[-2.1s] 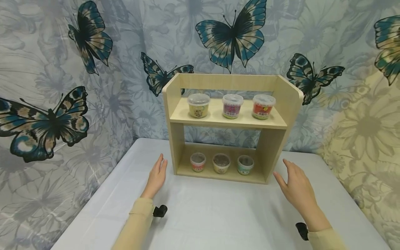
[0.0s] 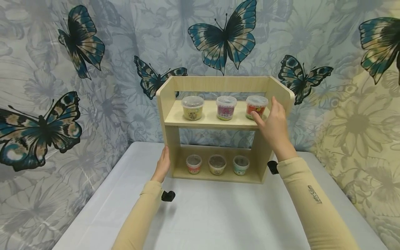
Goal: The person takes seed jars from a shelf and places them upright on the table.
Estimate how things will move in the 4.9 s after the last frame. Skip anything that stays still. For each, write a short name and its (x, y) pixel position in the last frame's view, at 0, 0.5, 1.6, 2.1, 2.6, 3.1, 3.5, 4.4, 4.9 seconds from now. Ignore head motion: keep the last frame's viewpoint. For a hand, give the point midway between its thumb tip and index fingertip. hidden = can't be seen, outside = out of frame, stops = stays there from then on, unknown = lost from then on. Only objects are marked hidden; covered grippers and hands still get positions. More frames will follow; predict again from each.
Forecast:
clear seed jar with red label: (256, 107) (256, 107) (257, 107) (257, 107) (251, 106) (235, 126) (227, 138) (210, 156) (206, 162)
right hand: (269, 104) (267, 102) (265, 101) (265, 100) (258, 102) (242, 125) (234, 135) (217, 154) (213, 161)

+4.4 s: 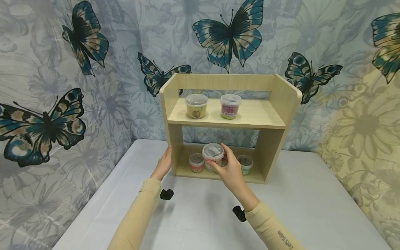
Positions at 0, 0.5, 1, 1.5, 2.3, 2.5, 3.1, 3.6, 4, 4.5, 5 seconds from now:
clear seed jar with red label: (213, 156) (209, 161) (206, 167) (203, 171) (196, 177) (196, 179) (196, 182) (195, 183) stops
right hand: (220, 154) (217, 160) (212, 166) (209, 169) (202, 177) (202, 179) (201, 182) (201, 183) (201, 183) (201, 186) (201, 187)

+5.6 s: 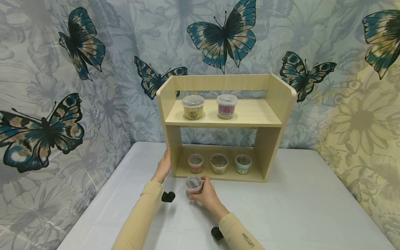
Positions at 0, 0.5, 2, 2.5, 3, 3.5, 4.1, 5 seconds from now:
right hand: (200, 188) (203, 181) (222, 126) (233, 113) (237, 106) stops

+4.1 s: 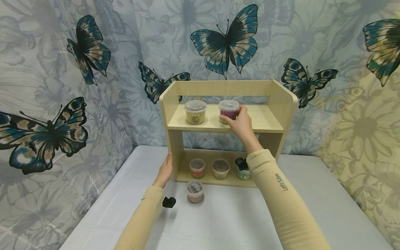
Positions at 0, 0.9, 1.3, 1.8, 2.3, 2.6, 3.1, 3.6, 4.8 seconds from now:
clear seed jar with purple label: (229, 112) (230, 111) (230, 111) (230, 113) (229, 119) (228, 125) (225, 138) (224, 153) (222, 177)
right hand: (235, 110) (236, 111) (236, 111) (236, 114) (235, 121) (234, 127) (232, 140) (231, 155) (229, 178)

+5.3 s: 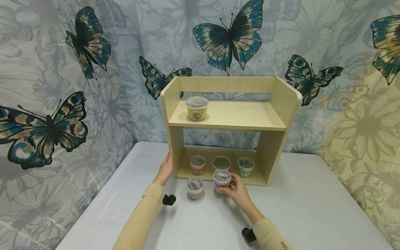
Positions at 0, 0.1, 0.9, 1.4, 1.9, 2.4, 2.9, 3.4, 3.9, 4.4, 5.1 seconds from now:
clear seed jar with purple label: (222, 181) (222, 181) (220, 187) stops
right hand: (229, 181) (228, 182) (226, 189) (227, 190) (227, 191) (227, 191) (228, 191) (232, 187) (233, 181) (227, 172) (219, 165)

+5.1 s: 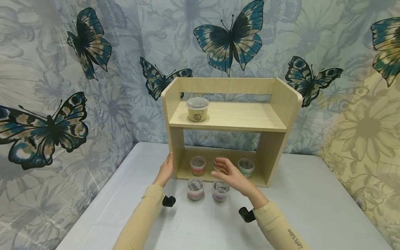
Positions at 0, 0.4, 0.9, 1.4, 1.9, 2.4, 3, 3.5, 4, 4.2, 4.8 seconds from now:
right hand: (220, 166) (214, 160) (211, 150) (208, 141) (208, 121) (211, 104) (213, 103) (212, 106) (210, 106) (208, 107) (206, 107)

